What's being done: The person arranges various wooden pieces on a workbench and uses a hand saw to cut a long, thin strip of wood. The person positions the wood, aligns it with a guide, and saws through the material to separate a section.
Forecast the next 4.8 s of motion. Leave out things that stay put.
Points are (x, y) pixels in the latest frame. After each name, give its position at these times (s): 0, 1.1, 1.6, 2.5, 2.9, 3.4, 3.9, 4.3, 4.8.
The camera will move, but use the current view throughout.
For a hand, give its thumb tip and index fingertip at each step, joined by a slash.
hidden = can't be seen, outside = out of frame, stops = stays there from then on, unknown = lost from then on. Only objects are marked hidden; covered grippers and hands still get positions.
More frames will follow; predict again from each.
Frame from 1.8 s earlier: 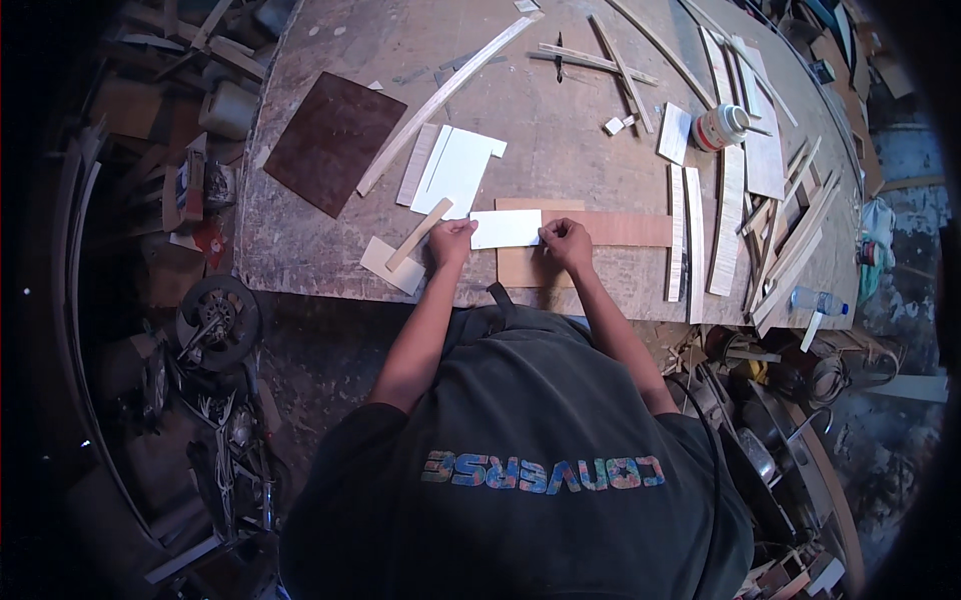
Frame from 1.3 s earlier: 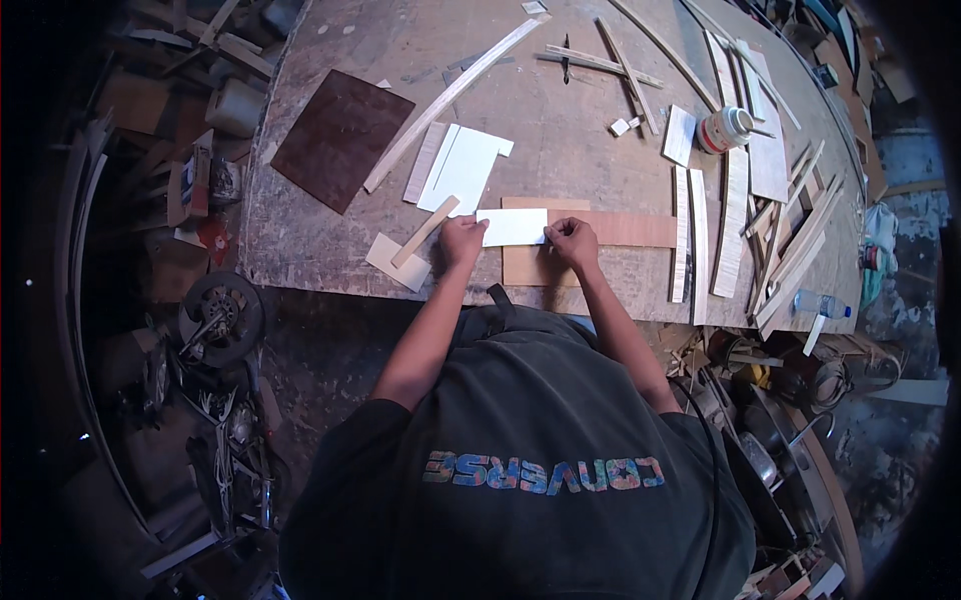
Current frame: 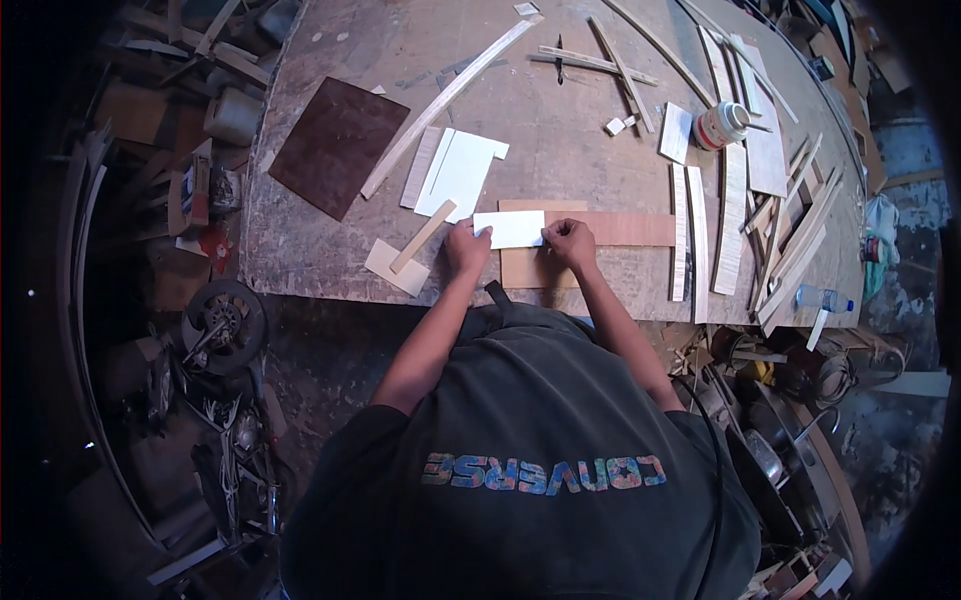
white rectangular template piece: (509, 229) (511, 229) (509, 227) (535, 224) (555, 227) (569, 226) (557, 225) (540, 228) (521, 223)
small metal marking blade: hidden hidden hidden hidden hidden hidden hidden (585, 233) (548, 222)
left hand: (490, 231)/(477, 223) (488, 233)/(473, 225) (492, 234)/(470, 220) (525, 244)/(523, 223) (521, 243)/(517, 221) (519, 242)/(511, 219) (524, 240)/(519, 213) (524, 244)/(526, 212) (525, 250)/(528, 210)
right hand: (543, 232)/(549, 236) (543, 232)/(548, 237) (544, 232)/(551, 238) (540, 232)/(548, 238) (648, 241)/(654, 234) (688, 272)/(687, 259) (698, 265)/(702, 258) (573, 235)/(584, 236) (545, 228)/(551, 220)

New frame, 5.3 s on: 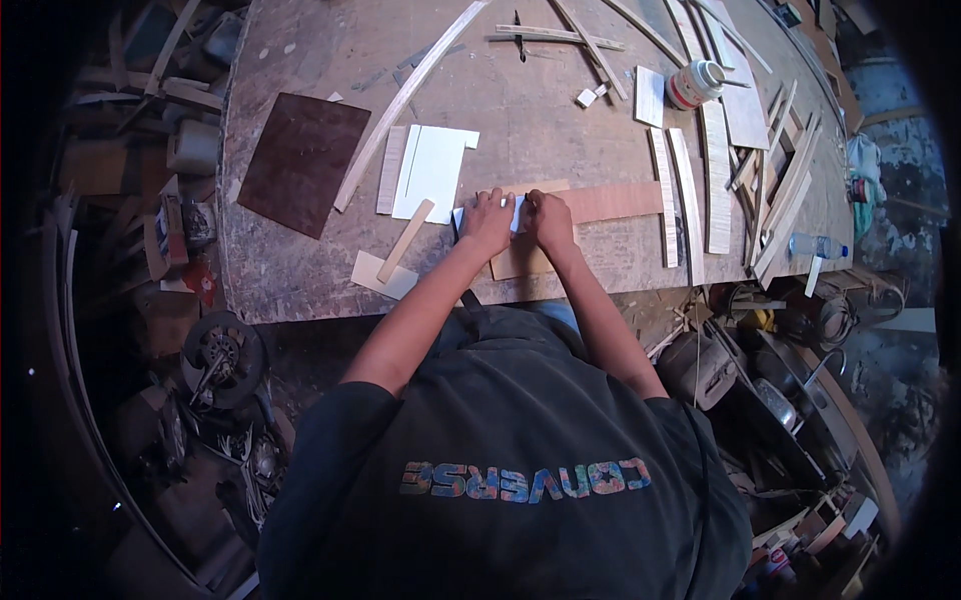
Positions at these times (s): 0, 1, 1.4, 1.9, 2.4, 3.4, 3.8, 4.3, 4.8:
white rectangular template piece: (499, 214) (506, 217) (461, 240) (416, 271) stops
long reddish plywood strip: (577, 206) (577, 206) (577, 206) (561, 209) (556, 239) (582, 253) (562, 212) (564, 203) (567, 198)
thin hand saw: (676, 206) (676, 206) (676, 206) (676, 206) (676, 206) (676, 206) (676, 206) (677, 205) (569, 197)
small metal marking blade: (530, 198) (543, 235) (608, 248) (622, 255) hidden hidden (624, 256) stops
left hand: (509, 234)/(510, 196) (507, 237)/(509, 194) (466, 258)/(456, 219) (495, 242)/(483, 198) (482, 277)/(469, 235) (520, 250)/(488, 247) (498, 208)/(487, 217) (519, 240)/(505, 199) (524, 228)/(509, 187)
right hand: (530, 208)/(531, 201) (539, 242)/(544, 235) (603, 248)/(610, 246) (620, 254)/(626, 253) (583, 228)/(599, 202) (567, 231)/(574, 217) (685, 244)/(694, 241) (669, 241)/(676, 238) (588, 240)/(593, 231)

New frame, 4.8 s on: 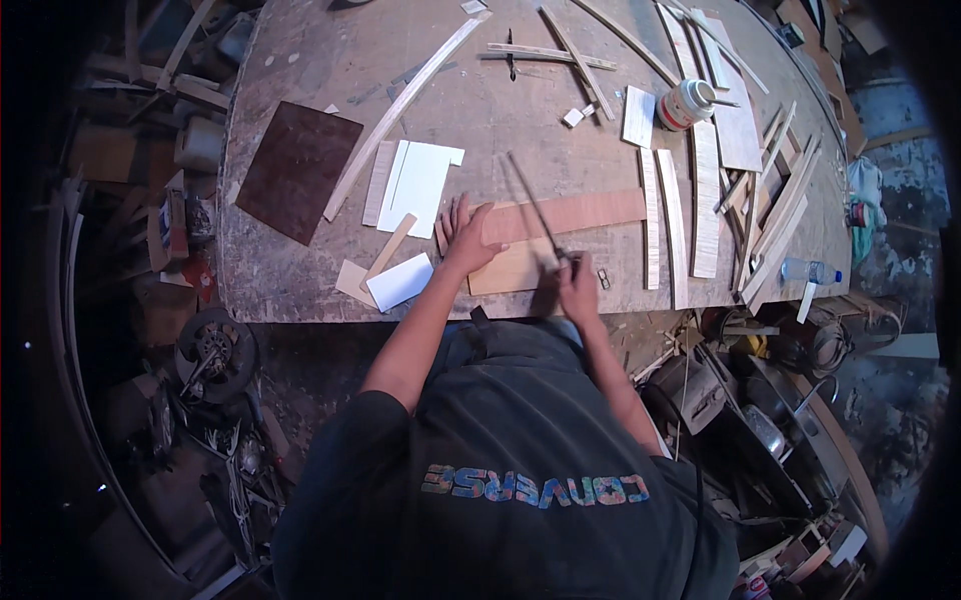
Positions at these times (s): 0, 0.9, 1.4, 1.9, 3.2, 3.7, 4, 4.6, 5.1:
thin hand saw: (541, 217) (518, 216) (498, 211) stops
right hand: (565, 260)/(572, 251) (528, 264)/(531, 253) (519, 270)/(522, 236) (517, 272)/(520, 233) (522, 290)/(525, 248) (520, 285)/(524, 244) (517, 280)/(521, 239) (521, 292)/(523, 251) (520, 288)/(522, 246)

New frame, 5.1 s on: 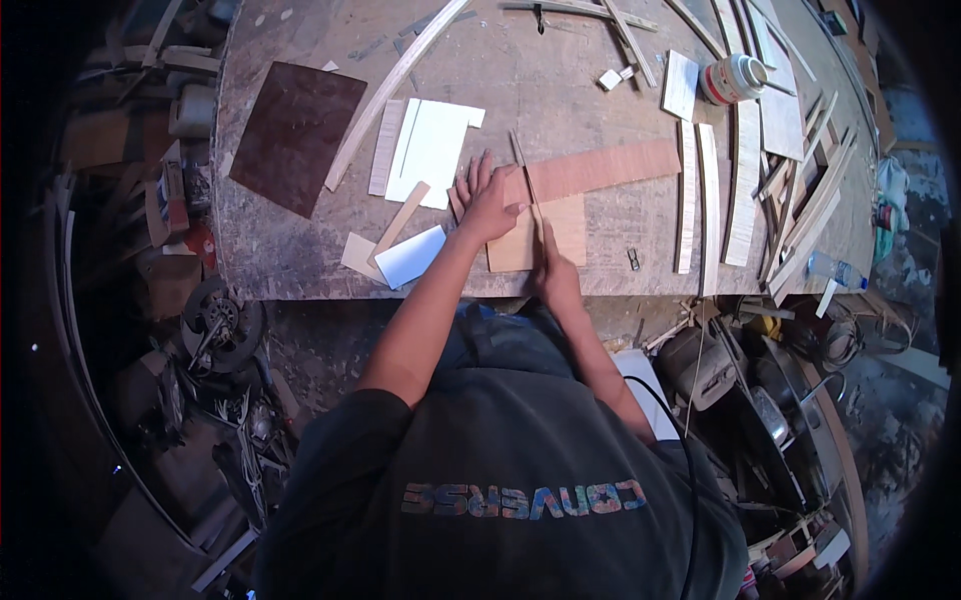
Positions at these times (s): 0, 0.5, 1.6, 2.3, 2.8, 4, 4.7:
thin hand saw: (530, 187) (538, 208) (533, 188) (529, 178) (536, 211) (529, 181) (531, 195)
right hand: (544, 263)/(549, 219) (549, 282)/(557, 239) (548, 267)/(555, 223) (542, 261)/(549, 219) (549, 283)/(556, 239) (543, 257)/(550, 214) (547, 276)/(551, 233)

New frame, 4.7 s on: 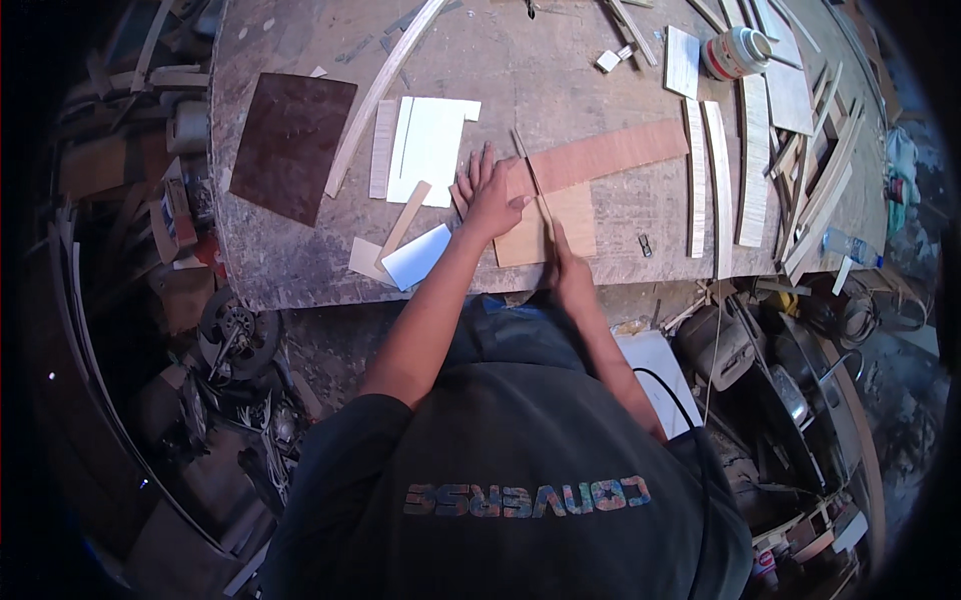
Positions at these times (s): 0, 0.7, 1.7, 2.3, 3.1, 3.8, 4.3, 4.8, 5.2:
thin hand saw: (536, 184) (547, 201) (569, 164) (549, 180) (540, 173) (534, 167) (530, 159) (540, 170) (550, 186)
left hand: (525, 201)/(513, 160) (525, 198)/(511, 156) (526, 177)/(521, 166) (521, 182)/(513, 173) (520, 178)/(510, 169) (519, 177)/(507, 166) (520, 183)/(510, 172) (524, 191)/(518, 181) (525, 192)/(521, 184)
right hand: (557, 266)/(559, 223) (562, 271)/(567, 233) (590, 248)/(593, 208) (578, 251)/(573, 207) (565, 251)/(565, 204) (560, 248)/(559, 198) (556, 231)/(555, 184) (565, 241)/(564, 195) (578, 261)/(572, 208)

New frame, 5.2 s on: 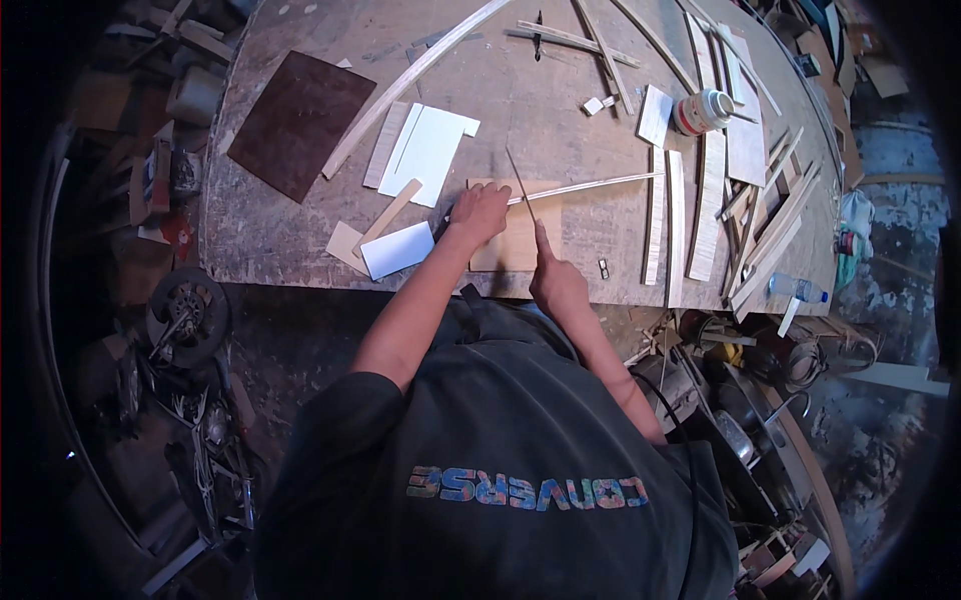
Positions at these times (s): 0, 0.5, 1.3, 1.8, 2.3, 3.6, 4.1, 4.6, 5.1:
right hand: (543, 270)/(544, 221) (543, 274)/(547, 226) (537, 260)/(543, 206) (540, 264)/(543, 218) (534, 252)/(541, 209) (537, 270)/(543, 219) (535, 266)/(540, 218) (536, 257)/(540, 210) (545, 273)/(545, 221)

